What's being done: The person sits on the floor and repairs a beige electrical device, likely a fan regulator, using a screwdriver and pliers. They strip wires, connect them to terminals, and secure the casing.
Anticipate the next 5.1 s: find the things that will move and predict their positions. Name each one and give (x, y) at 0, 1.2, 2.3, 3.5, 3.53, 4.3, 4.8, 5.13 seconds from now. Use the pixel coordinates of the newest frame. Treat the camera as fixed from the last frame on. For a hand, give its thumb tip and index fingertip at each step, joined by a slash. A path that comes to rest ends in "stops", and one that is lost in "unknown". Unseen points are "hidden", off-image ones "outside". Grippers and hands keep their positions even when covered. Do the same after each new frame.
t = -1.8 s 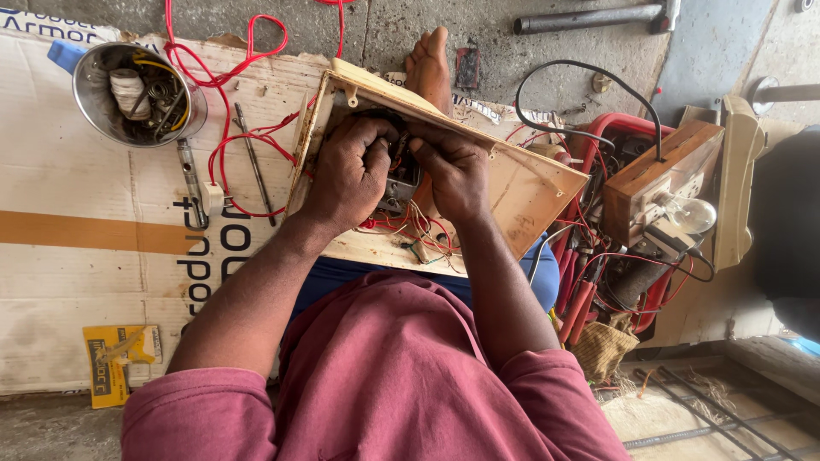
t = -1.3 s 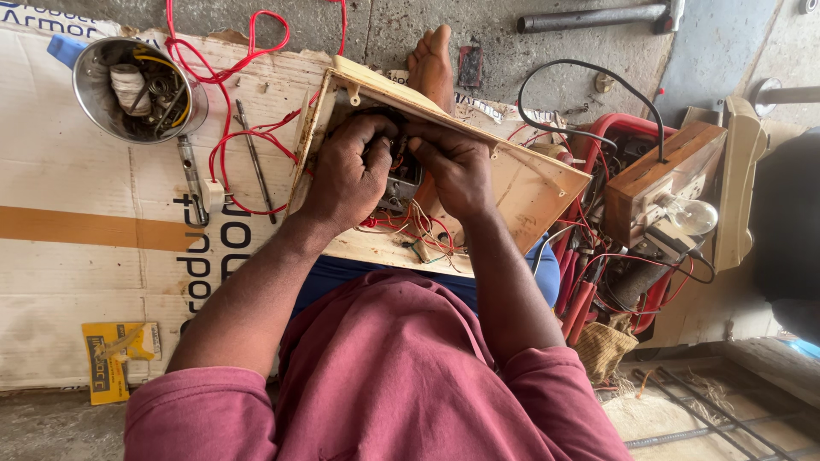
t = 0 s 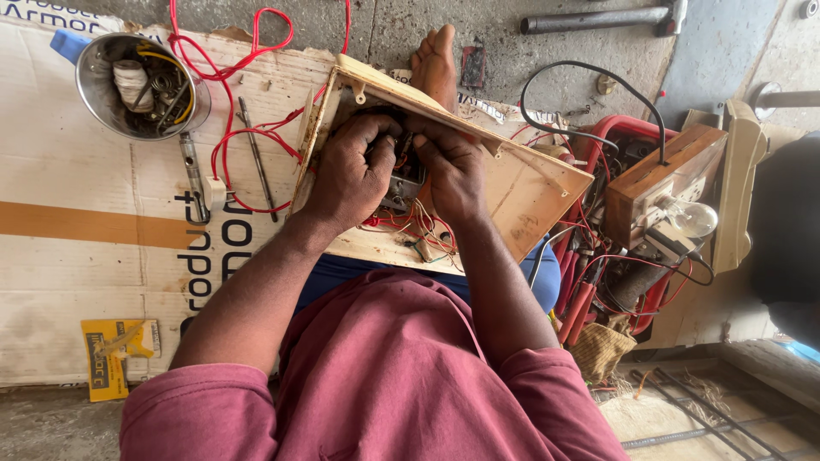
left hand: (387, 140)/(394, 129) (389, 140)/(396, 130) (390, 141)/(396, 127) (393, 141)/(399, 128) (393, 141)/(399, 127) (402, 150)/(402, 142) (398, 151)/(405, 137) (396, 158)/(400, 141)
right hand: (420, 142)/(412, 128) (418, 148)/(410, 130) (416, 144)/(407, 126) (417, 152)/(410, 129) (417, 152)/(411, 128) (415, 155)/(409, 137) (413, 158)/(406, 141) (417, 167)/(405, 147)

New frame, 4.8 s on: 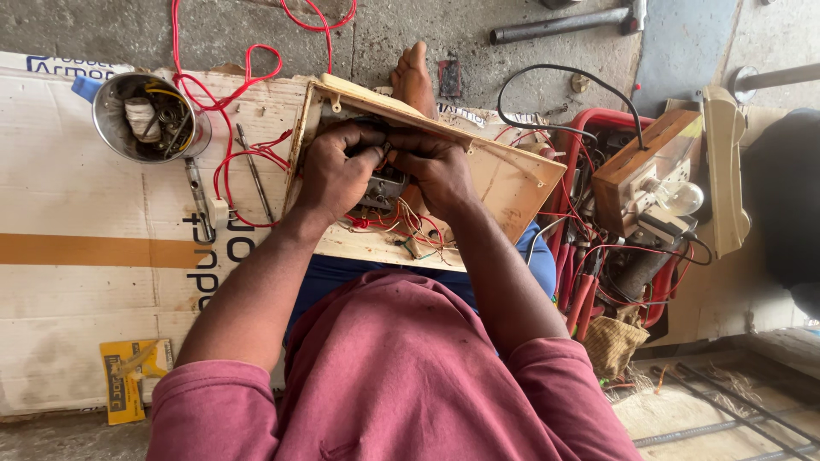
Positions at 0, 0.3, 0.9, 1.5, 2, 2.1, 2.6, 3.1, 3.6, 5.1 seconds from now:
beige plastic appliance housing with motor: (415, 175) (416, 173) (408, 171) (403, 170) (405, 171) (405, 170) (403, 163) stops
left hand: (378, 149)/(384, 137) (377, 155)/(379, 140) (385, 168)/(372, 158) (377, 162)/(365, 153) (365, 160)/(358, 154) (359, 152)/(347, 138) (362, 144)/(351, 123) (373, 141)/(355, 112) (398, 141)/(388, 119) (377, 169)/(372, 159)
right hand: (395, 157)/(388, 143) (400, 165)/(387, 149) (414, 165)/(392, 152) (404, 159)/(383, 148) (402, 155)/(386, 152) (401, 153)/(385, 150) (397, 157)/(383, 149) (381, 151)/(379, 136) (387, 149)/(396, 125) (365, 147)/(377, 119)

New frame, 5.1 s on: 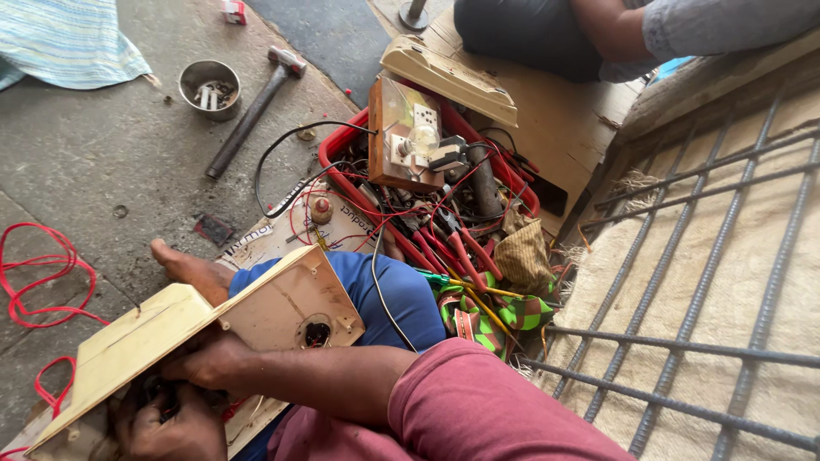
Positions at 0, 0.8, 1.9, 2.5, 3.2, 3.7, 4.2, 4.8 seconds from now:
beige plastic appliance housing with motor: (205, 356) (205, 368) (212, 340) (219, 346) (214, 355) (208, 361) (206, 358) (94, 373)
left hand: (177, 386)/(167, 384) (169, 375)/(159, 382) (179, 372)/(168, 383) (184, 370)/(165, 376) (181, 377)/(161, 381) (176, 374)/(152, 381) (150, 354)/(132, 362) (29, 454)/(64, 426)
right hand: (161, 376)/(157, 345) (177, 372)/(165, 368) (186, 352)/(184, 339) (175, 337)/(167, 330) (205, 348)/(193, 344) (213, 357)/(175, 352) (226, 290)/(238, 275) (141, 297)/(134, 248)

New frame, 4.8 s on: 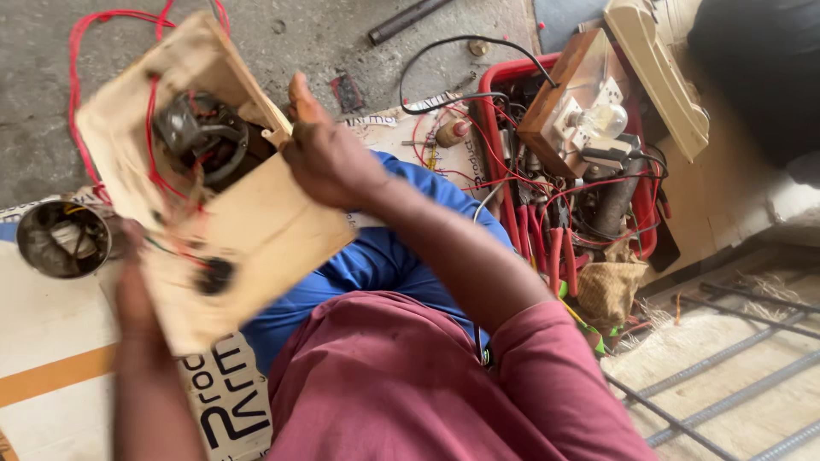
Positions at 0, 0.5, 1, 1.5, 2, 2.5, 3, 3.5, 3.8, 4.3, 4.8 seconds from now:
beige plastic appliance housing with motor: (211, 186) (230, 231) (242, 238) (205, 247) (197, 244) (198, 243) (196, 246) (203, 244) stops
left hand: (136, 223)/(165, 211) (179, 240)/(188, 185) (197, 284)/(205, 225) (215, 259)/(187, 206) (216, 233)/(216, 213) (212, 228)/(212, 231) (216, 231)/(211, 215) (212, 220)/(213, 214) stops
right hand: (285, 142)/(299, 88) (353, 310)/(351, 301) (415, 155)/(418, 147) (411, 126)/(414, 118) (270, 203)/(256, 185) (250, 181)/(249, 175) (271, 198)/(277, 183) (258, 180)/(259, 178) (246, 184)/(244, 182) (243, 190)/(243, 190) (243, 192)/(241, 189)

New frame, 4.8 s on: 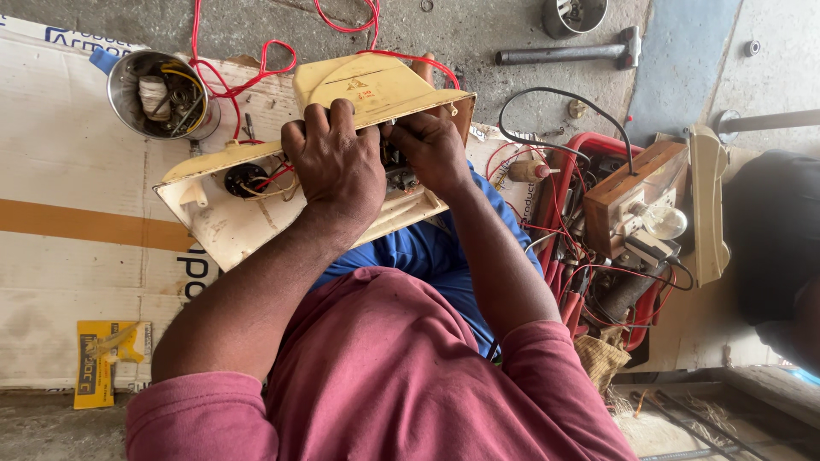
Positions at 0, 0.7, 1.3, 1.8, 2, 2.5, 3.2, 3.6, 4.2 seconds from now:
left hand: (364, 142)/(361, 139) (363, 145)/(358, 145) (368, 144)/(359, 148) (365, 146)/(358, 151) (365, 148)/(359, 151) (365, 148)/(361, 150) (365, 148)/(362, 150) (398, 174)/(402, 160) (383, 172)/(376, 119)
right hand: (388, 131)/(383, 127) (387, 131)/(387, 118) (389, 133)/(396, 113) (398, 126)/(402, 110) (391, 128)/(399, 108) (403, 128)/(406, 118) (390, 129)/(388, 120) (402, 129)/(400, 125) (399, 125)/(399, 110)

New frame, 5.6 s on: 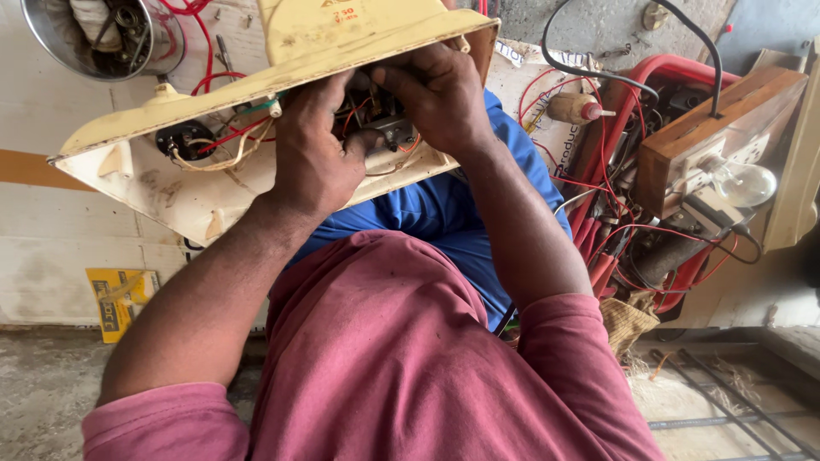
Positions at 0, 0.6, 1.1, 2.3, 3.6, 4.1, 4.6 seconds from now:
beige plastic appliance housing with motor: (292, 109) (287, 106) (284, 107) (291, 111) (291, 113) (336, 87) (325, 100)
left hand: (373, 135)/(356, 57) (375, 131)/(355, 54) (375, 132)/(351, 54) (375, 135)/(357, 61) (374, 136)/(358, 68) (370, 139)/(356, 85) (377, 141)/(368, 96)
right hand: (381, 76)/(374, 62) (389, 71)/(383, 59) (383, 68)/(380, 54) (386, 84)/(380, 72) (389, 73)/(382, 65) (636, 160)/(622, 136) (512, 136)/(542, 135)

